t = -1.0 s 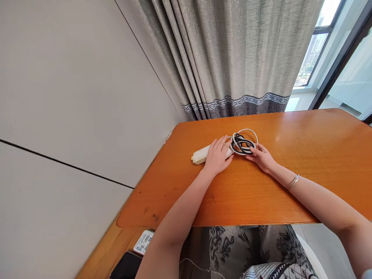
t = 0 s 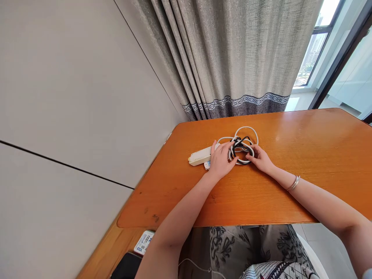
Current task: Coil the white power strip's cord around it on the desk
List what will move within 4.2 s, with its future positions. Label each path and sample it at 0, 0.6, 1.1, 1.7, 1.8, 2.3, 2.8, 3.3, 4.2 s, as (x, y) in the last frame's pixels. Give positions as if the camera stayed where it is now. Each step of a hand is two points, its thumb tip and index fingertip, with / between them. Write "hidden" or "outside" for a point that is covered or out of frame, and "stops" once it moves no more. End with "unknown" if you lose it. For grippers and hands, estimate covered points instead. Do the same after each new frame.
cream power strip with black cord: (204, 156) (205, 155) (201, 159) (195, 158) (195, 158) (194, 160) (196, 161) (194, 164) (193, 164)
white power strip with blue sockets and white cord: (209, 164) (216, 161) (228, 156) (220, 153) (220, 153) (217, 151) stops
left hand: (236, 156)/(234, 143) (248, 173)/(254, 158) (234, 157)/(234, 144) (224, 153)/(223, 142) (224, 152)/(222, 142) (220, 147)/(220, 143) (226, 151)/(225, 152) (226, 153)/(220, 165) (226, 156)/(222, 161)
right hand: (245, 156)/(247, 151) (246, 165)/(245, 147) (261, 152)/(260, 141) (282, 132)/(283, 135) unknown

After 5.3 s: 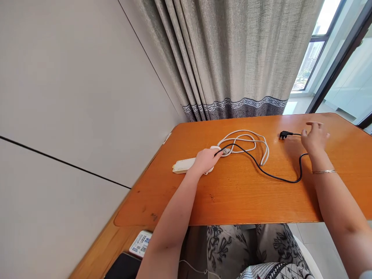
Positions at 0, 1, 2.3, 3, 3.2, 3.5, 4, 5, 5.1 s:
cream power strip with black cord: (188, 165) (227, 146) (243, 162) (250, 175) (251, 175) (244, 161) (230, 151) (245, 179) (244, 178)
left hand: (221, 152)/(218, 158) (214, 107)/(218, 120) (256, 132)/(259, 143) (245, 120)/(239, 140) (238, 115)/(234, 139) (217, 106)/(223, 130) (211, 104)/(219, 119) (235, 125)/(237, 138) (235, 125)/(237, 138)
right hand: (304, 130)/(306, 124) (250, 134)/(249, 124) (265, 133)/(261, 130) (262, 123)/(255, 130) (259, 123)/(250, 126) (253, 134)/(248, 119) (247, 156)/(240, 146) (253, 132)/(245, 120) (256, 131)/(246, 120)

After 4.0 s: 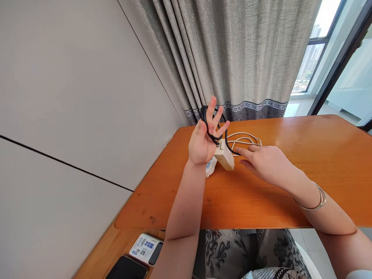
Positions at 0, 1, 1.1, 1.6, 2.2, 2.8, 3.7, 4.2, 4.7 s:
cream power strip with black cord: (224, 156) (240, 183) (238, 182) (238, 179) (239, 181) (249, 183) (233, 154) (236, 169) (245, 189)
left hand: (203, 111)/(212, 125) (230, 129)/(230, 143) (230, 130)/(231, 143) (238, 125)/(236, 144) (240, 129)/(233, 145) (230, 122)/(232, 143) unknown
right hand: (242, 160)/(236, 150) (247, 137)/(240, 124) (251, 135)/(241, 124) (252, 138)/(245, 135) (258, 134)/(253, 145) unknown

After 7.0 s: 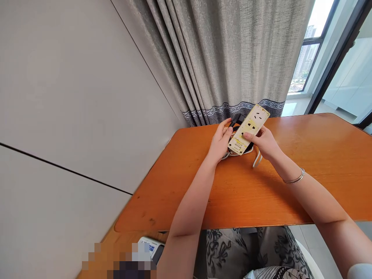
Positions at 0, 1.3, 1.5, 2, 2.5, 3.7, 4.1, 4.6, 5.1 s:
cream power strip with black cord: (249, 129) (259, 125) (285, 119) (301, 129) (299, 129) (302, 130) stops
white power strip with blue sockets and white cord: (209, 162) (209, 162) (209, 162) (209, 162) (209, 162) (209, 166) (208, 171) (202, 180) (196, 186)
left hand: (234, 125)/(232, 120) (238, 132)/(235, 124) (241, 136)/(241, 132) (249, 158)/(248, 151) (248, 158)/(248, 151) (248, 164)/(251, 158) (231, 159)/(231, 150) (227, 158)/(226, 149) (225, 161)/(231, 158)
right hand: (242, 134)/(245, 127) (255, 124)/(258, 121) (278, 118)/(285, 117) (295, 126)/(302, 128) (295, 128)/(310, 130) (258, 149)/(259, 146) (258, 159)/(256, 147) (256, 189)/(241, 183) (250, 178)/(243, 174)

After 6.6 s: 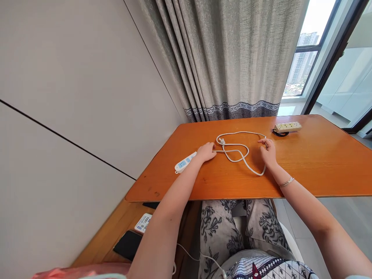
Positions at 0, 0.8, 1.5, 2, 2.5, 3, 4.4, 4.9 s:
white power strip with blue sockets and white cord: (185, 163) (221, 151) (227, 135) (223, 135) (228, 136) (230, 149) (232, 160) (231, 147)
left hand: (214, 151)/(215, 148) (229, 129)/(222, 136) (211, 104)/(215, 106) (225, 113)/(228, 109) (233, 117)/(238, 111) (238, 122)/(243, 128) (217, 110)/(218, 125) (204, 100)/(220, 112)
right hand: (260, 147)/(257, 143) (268, 108)/(259, 111) (244, 133)/(239, 127) (244, 131)/(241, 127) (235, 133)/(230, 126) (242, 123)/(240, 113) (244, 112)/(239, 122) (222, 143)/(226, 144)

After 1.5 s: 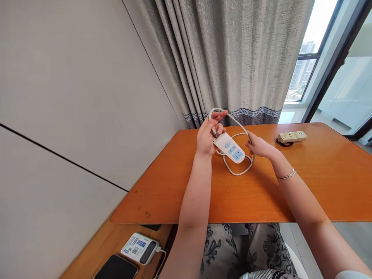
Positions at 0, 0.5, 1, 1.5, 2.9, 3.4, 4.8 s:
white power strip with blue sockets and white cord: (230, 148) (225, 148) (231, 150) (234, 167) (237, 183) (236, 165) (234, 176)
left hand: (213, 115)/(217, 117) (229, 125)/(232, 120) (238, 130)/(243, 122) (245, 136)/(249, 142) (220, 122)/(222, 139) (206, 113)/(225, 127) (246, 135)/(240, 150)
right hand: (248, 145)/(242, 137) (249, 142)/(245, 138) (240, 146)/(234, 138) (248, 137)/(246, 125) (252, 126)/(245, 136) (225, 157)/(229, 158) (236, 144)/(239, 138)

